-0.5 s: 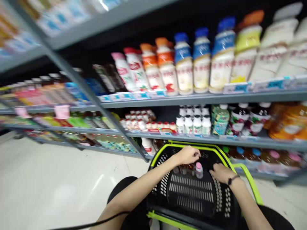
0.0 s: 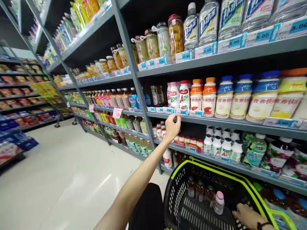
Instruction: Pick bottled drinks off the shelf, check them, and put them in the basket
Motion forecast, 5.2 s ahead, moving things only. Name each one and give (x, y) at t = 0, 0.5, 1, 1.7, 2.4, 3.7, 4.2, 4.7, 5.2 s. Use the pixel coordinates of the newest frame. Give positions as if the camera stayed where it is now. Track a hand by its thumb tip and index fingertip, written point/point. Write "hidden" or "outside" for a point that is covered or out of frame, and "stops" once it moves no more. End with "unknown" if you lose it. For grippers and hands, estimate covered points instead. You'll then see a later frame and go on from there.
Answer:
white AD drink bottle with pink cap: (173, 96) (172, 95) (165, 99) (207, 179) (198, 179) (200, 178) stops
left hand: (178, 116)/(181, 116) (178, 105)/(171, 99) (175, 102)/(164, 100) (213, 178)/(211, 171) (197, 160)/(205, 162) (190, 150)/(204, 164) stops
right hand: (234, 211)/(237, 217) (231, 212)/(233, 218) (230, 212)/(231, 217) (209, 188)/(203, 190) (202, 204)/(196, 198) (203, 201)/(211, 190) (203, 200)/(210, 190) stops

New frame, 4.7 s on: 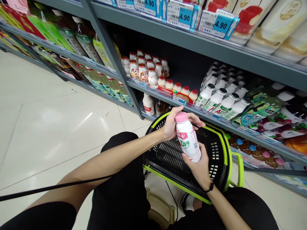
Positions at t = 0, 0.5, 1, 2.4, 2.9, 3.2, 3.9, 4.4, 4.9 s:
left hand: (185, 104)/(200, 124) (184, 103)/(198, 123) (188, 107)/(200, 127) (189, 108)/(199, 127) (189, 108)/(199, 127) (189, 109)/(199, 127) stops
right hand: (183, 153)/(192, 145) (182, 155)/(191, 146) (180, 156)/(189, 150) stops

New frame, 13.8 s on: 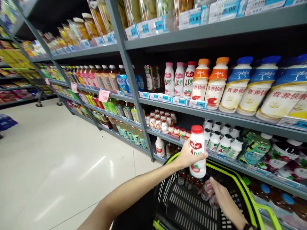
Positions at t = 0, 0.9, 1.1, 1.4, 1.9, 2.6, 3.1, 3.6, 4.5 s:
white AD drink bottle with red cap: (197, 151) (202, 177) (201, 178) (201, 181) (201, 182) stops
left hand: (212, 160)/(203, 146) (210, 174)/(208, 161) (210, 175)/(208, 162) (210, 178)/(209, 165) (210, 179)/(210, 169) (211, 185)/(209, 170) stops
right hand: (209, 180)/(203, 185) (194, 196)/(196, 188) (193, 197)/(195, 190) (192, 202)/(195, 194) (190, 203)/(190, 202) stops

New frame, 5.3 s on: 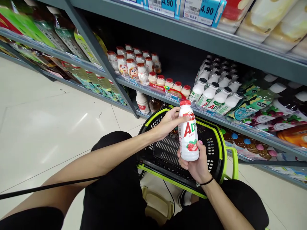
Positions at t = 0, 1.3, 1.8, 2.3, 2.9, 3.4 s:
white AD drink bottle with red cap: (188, 131) (181, 128) (181, 130) (181, 130) (186, 129) (187, 133)
left hand: (192, 118)/(188, 112) (183, 106)/(187, 108) (183, 108)/(187, 109) (182, 111)/(186, 110) (184, 113)/(192, 105) (189, 128)/(195, 114)
right hand: (197, 139)/(181, 147) (180, 147)/(186, 139) (178, 150)/(188, 139) (178, 151)/(187, 140) (196, 144)/(182, 144) (196, 146)/(182, 142)

